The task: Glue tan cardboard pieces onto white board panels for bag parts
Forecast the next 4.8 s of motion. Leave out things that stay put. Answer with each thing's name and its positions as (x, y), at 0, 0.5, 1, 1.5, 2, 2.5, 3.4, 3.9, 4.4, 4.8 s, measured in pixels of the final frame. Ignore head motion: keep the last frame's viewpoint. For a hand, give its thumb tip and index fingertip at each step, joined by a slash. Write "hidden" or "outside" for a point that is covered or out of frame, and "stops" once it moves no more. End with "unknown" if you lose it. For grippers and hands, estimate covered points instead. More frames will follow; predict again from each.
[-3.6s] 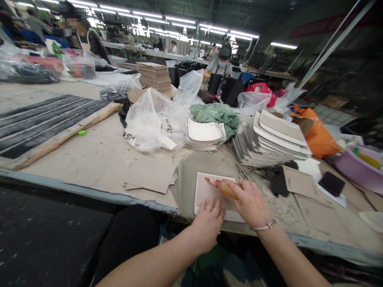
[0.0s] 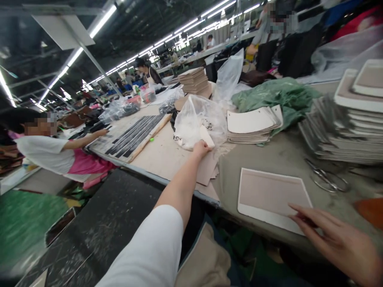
thin white strip: (206, 139) (205, 138) (225, 154) (280, 198) (277, 189) (277, 184) (270, 176) stops
right hand: (298, 221)/(289, 205) (296, 220)/(287, 208) (297, 215)/(287, 202) (284, 219)/(273, 187) (296, 194)/(293, 191) (291, 187)/(289, 180) (292, 180)/(297, 168) (270, 193)/(273, 176) (266, 197)/(269, 179) (267, 197)/(271, 178)

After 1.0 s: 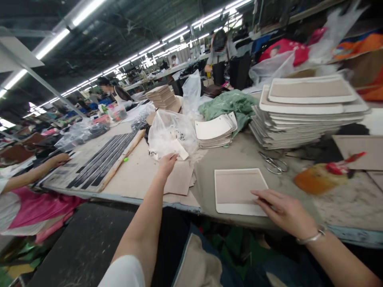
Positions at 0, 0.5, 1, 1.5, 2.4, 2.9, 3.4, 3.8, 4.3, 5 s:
thin white strip: (197, 162) (239, 192) (240, 183) (241, 179) (236, 173) stops
right hand: (259, 201)/(251, 192) (246, 209)/(236, 183) (254, 184)/(253, 182) (251, 178)/(250, 172) (253, 172)/(254, 161) (240, 188)/(239, 172) (238, 192)/(237, 175) (238, 192)/(238, 174) (240, 191)/(241, 173) (244, 186)/(248, 172)

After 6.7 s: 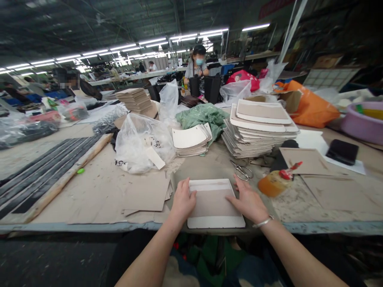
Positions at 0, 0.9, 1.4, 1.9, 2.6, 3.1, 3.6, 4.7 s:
white panel with tan cardboard glued on: (214, 203) (214, 204) (213, 207) (215, 204) (236, 161) (246, 131) (252, 110) (258, 112)
thin white strip: (209, 186) (209, 187) (208, 189) (211, 185) (228, 137) hidden hidden hidden
left hand: (192, 191)/(189, 178) (188, 183)/(180, 174) (196, 186)/(194, 189) (194, 184)/(195, 182) (173, 184)/(190, 173) (182, 177)/(183, 182) (186, 177)/(188, 182) (173, 170)/(175, 174)
right hand: (229, 193)/(234, 174) (230, 197)/(233, 179) (230, 197)/(231, 179) (231, 178)/(226, 184) (268, 150)/(267, 135) unknown

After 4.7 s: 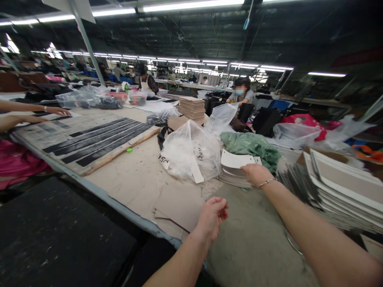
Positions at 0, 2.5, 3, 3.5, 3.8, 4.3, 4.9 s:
white board panel: (238, 160) hidden hidden (250, 269) stops
tan cardboard piece: hidden hidden hidden outside (189, 260) (259, 243) (262, 247)

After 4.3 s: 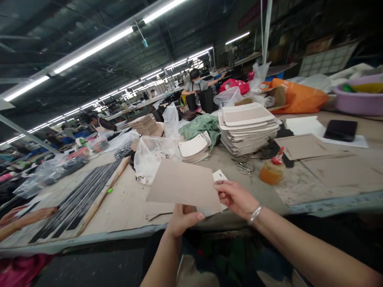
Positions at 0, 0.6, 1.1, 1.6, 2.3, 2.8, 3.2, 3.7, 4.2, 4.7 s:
tan cardboard piece: (184, 185) (214, 188) stops
left hand: (201, 216)/(198, 187) (193, 190)/(193, 195) (194, 194)/(194, 200) stops
right hand: (216, 187)/(217, 187) (230, 178)/(232, 180) (228, 181)/(227, 184) stops

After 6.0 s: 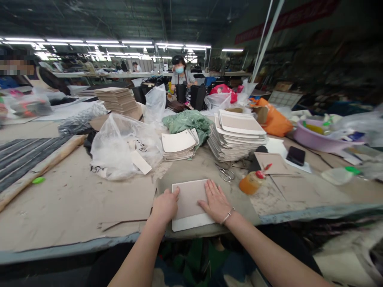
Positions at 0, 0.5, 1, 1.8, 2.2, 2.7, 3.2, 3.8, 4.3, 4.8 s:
glue bottle with red nozzle: (251, 183) (251, 183) (252, 184) (204, 190) (193, 196) (198, 193) (223, 188) (189, 196) (242, 178) hidden
left hand: (175, 198)/(178, 190) (196, 227)/(197, 204) (197, 215)/(196, 203) (204, 224)/(196, 205) (204, 224)/(199, 200) (203, 225)/(198, 202) (202, 225)/(197, 205) (203, 223)/(200, 205) (201, 216)/(196, 207) (160, 174)/(157, 170)
right hand: (199, 201)/(205, 183) (255, 194)/(273, 184) (245, 185)/(254, 179) (209, 196)/(206, 185) (199, 201)/(193, 192) (204, 199)/(195, 193) (230, 194)/(224, 185) (195, 200)/(188, 193) (245, 178)/(237, 169) unknown

